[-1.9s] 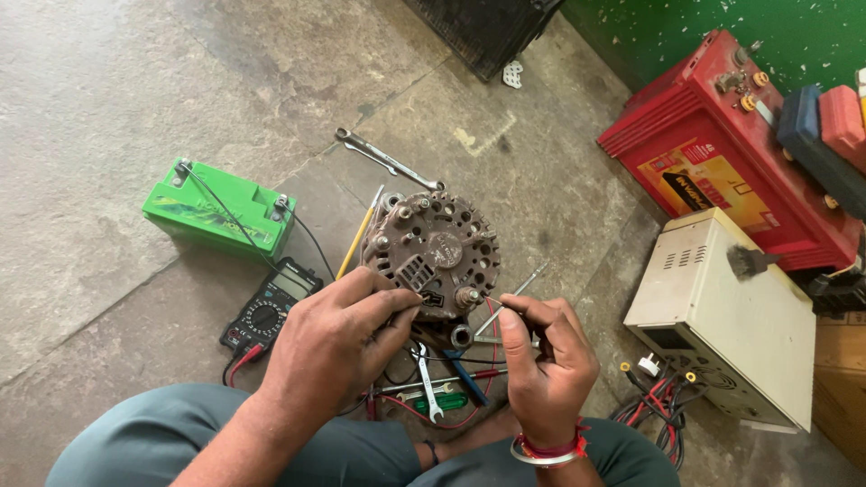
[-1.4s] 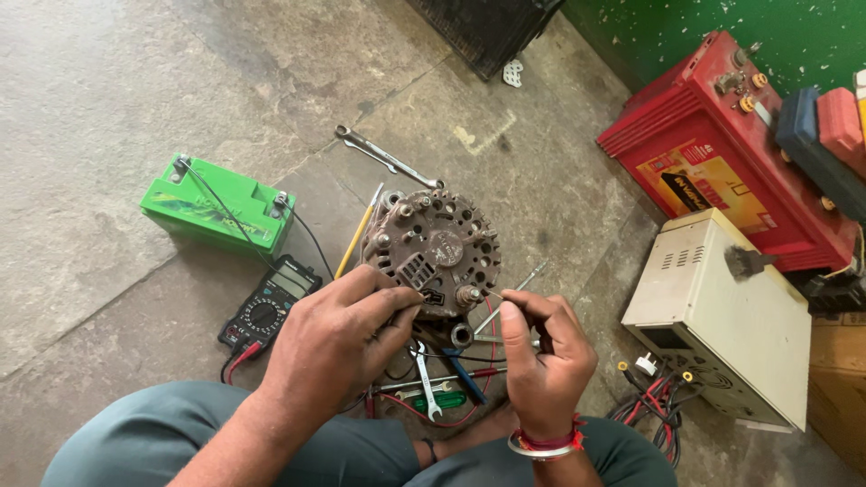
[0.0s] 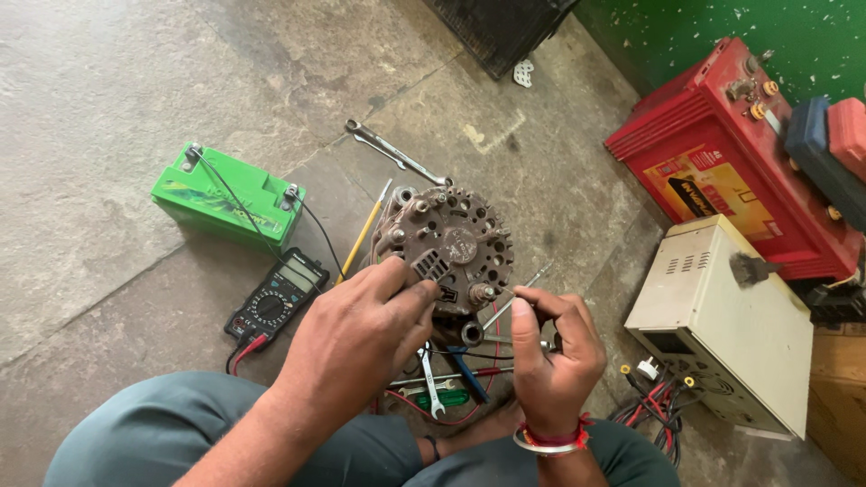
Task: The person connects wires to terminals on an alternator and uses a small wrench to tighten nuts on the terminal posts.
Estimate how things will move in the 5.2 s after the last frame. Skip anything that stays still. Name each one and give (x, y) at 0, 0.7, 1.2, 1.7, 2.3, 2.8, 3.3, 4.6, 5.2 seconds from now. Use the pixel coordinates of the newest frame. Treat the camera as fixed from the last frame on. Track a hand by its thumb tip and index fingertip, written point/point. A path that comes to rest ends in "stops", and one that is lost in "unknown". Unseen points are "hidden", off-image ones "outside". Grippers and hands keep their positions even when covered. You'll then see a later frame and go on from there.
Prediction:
right hand: (521, 302)/(525, 290) (509, 312)/(511, 301) (511, 311)/(511, 295) (526, 314)/(521, 303) (519, 306)/(517, 290) (506, 309)/(502, 294) (512, 314)/(506, 307) (526, 308)/(525, 292) (520, 307)/(521, 291)

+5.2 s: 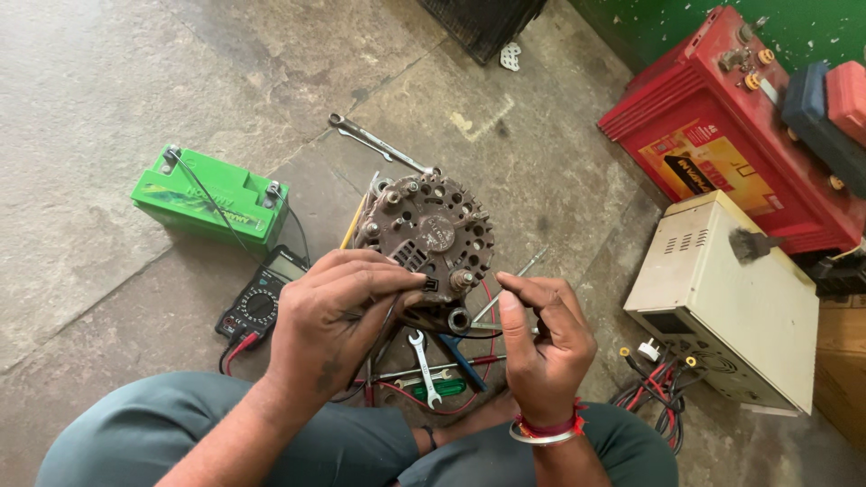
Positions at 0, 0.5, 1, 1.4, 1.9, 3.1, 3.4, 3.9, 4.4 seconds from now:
thin black wire with stripped end: (250, 253) (249, 254) (245, 255) (245, 256) (242, 254) (232, 256) (234, 258) (231, 258) (248, 251)
thin black wire with stripped end: (460, 335) (458, 335) (456, 336) (455, 336) (456, 338) (448, 344) (437, 352) (439, 359) (396, 383)
left hand: (409, 295)/(412, 272) (412, 292)/(412, 272) (412, 291)/(414, 273) (410, 292)/(414, 274) (408, 292)/(413, 274) (407, 291)/(409, 279) (406, 294)/(411, 282) (407, 295)/(412, 281) (386, 367)/(391, 357)
right hand: (506, 294)/(506, 277) (500, 295)/(500, 278) (494, 296)/(495, 277) (493, 295)/(492, 279) (491, 297)/(486, 280) (475, 307)/(478, 287) (464, 318)/(464, 302) (470, 318)/(467, 301) (453, 372)/(448, 362)

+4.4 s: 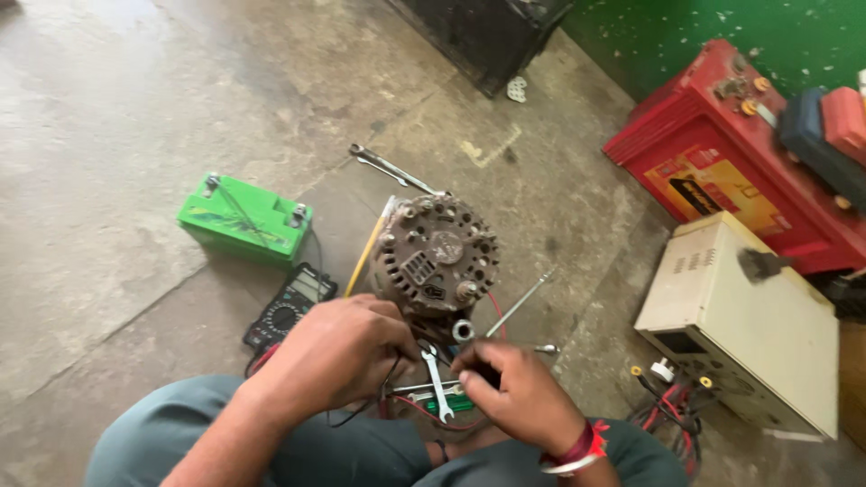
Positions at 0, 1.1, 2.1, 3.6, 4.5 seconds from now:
thin black wire with stripped end: (277, 261) (279, 271) (270, 286) stops
thin black wire with stripped end: (409, 386) (367, 313) (358, 323) (351, 309) (348, 303)
left hand: (399, 368)/(404, 358) (444, 438)/(455, 410) (442, 428)/(443, 418) (415, 398)/(415, 396) (409, 386)/(409, 383)
right hand: (463, 375)/(457, 367) (463, 413)/(463, 397) (473, 412)/(473, 397) (441, 390)/(445, 380) (450, 353)/(456, 383)

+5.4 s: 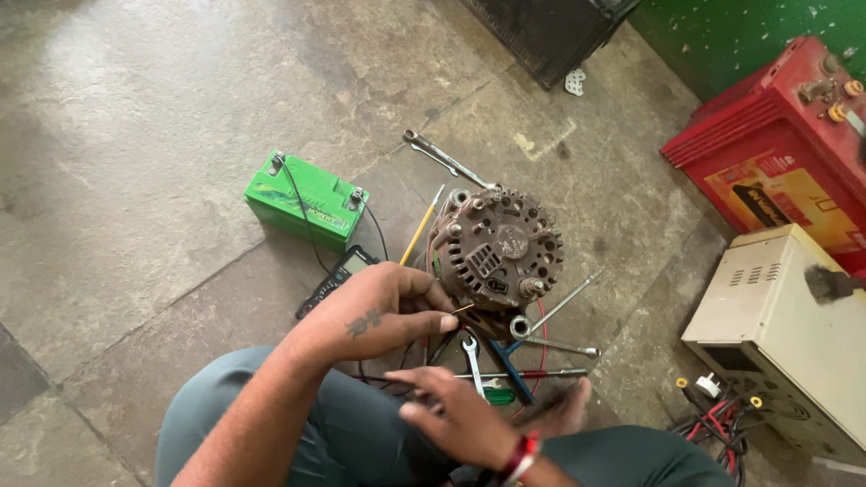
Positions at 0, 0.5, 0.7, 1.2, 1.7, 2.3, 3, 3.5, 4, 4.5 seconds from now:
thin black wire with stripped end: (323, 266) (319, 246) (312, 245) (321, 252) (319, 256) (322, 253) (337, 253) (328, 252) (331, 253) (335, 248)
thin black wire with stripped end: (387, 260) (384, 269) (456, 361) (381, 281) (362, 313) (373, 300) (388, 290) (376, 291) (380, 291) (365, 309)
left hand: (450, 324)/(444, 317) (440, 359)/(439, 353) (413, 340)/(412, 334) (474, 376)/(470, 371) (481, 370)/(483, 379) (481, 389)/(480, 401) (476, 381)/(478, 389) (471, 383)/(476, 391) (470, 370)/(474, 379) (489, 369)/(494, 370)
right hand: (412, 416)/(399, 384) (471, 386)/(463, 372) (557, 393)/(543, 384) (536, 377)/(509, 355) (519, 361)/(524, 348) (522, 332)/(509, 354) (548, 327)/(532, 373) (511, 352)/(503, 382) (507, 348)/(513, 339) (497, 376)/(503, 361)

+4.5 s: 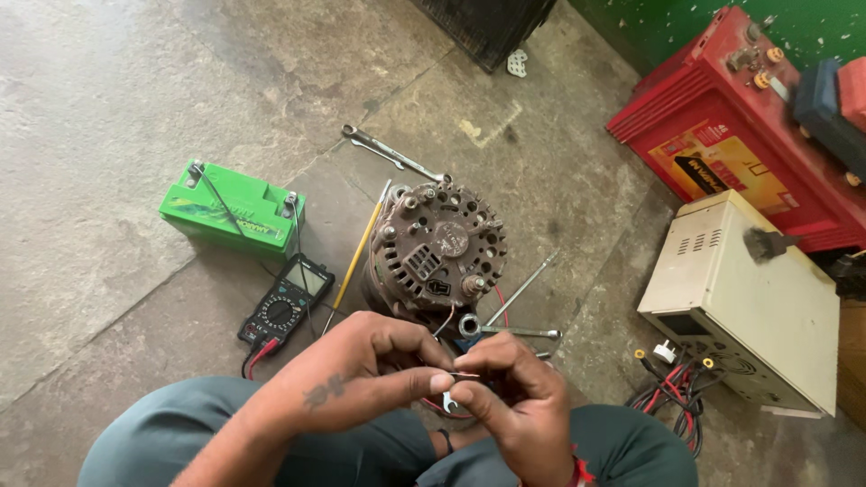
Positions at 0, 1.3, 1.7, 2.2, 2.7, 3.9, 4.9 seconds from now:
thin black wire with stripped end: (269, 272) (251, 279) (259, 278) (256, 281) (259, 274) (251, 279) (297, 305)
thin black wire with stripped end: (314, 331) (415, 331) (434, 351) (428, 361) (429, 358) (425, 371) (317, 370)
left hand: (446, 385)/(454, 383) (392, 306)/(395, 280) (414, 308)/(420, 288) (418, 319)/(431, 292) (418, 320)/(431, 291) (421, 320)/(431, 291) (333, 259)/(327, 235)
right hand: (458, 388)/(465, 369) (545, 325)/(537, 298) (532, 324)/(523, 308) (519, 311)/(507, 293) (511, 305)/(512, 282) (498, 304)/(500, 286) (532, 334)/(538, 300)

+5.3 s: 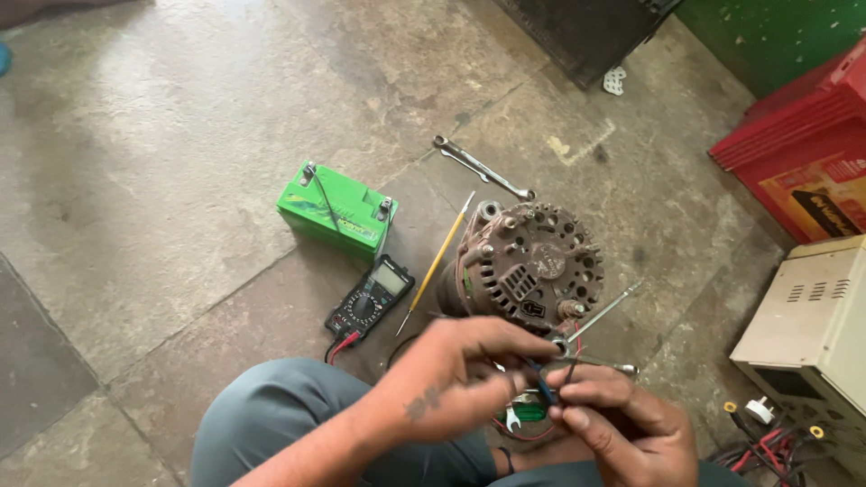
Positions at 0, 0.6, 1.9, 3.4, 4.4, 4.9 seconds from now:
thin black wire with stripped end: (374, 291) (372, 281) (377, 258) stops
thin black wire with stripped end: (391, 356) (355, 341) (299, 336) (317, 342) stops
left hand: (527, 386)/(549, 353) (532, 404)/(542, 396) (500, 314)/(508, 294) (500, 327)/(523, 300) stops
right hand: (573, 411)/(568, 394) (565, 398)/(555, 379) (620, 344)/(608, 317) (600, 329)/(593, 311) stops

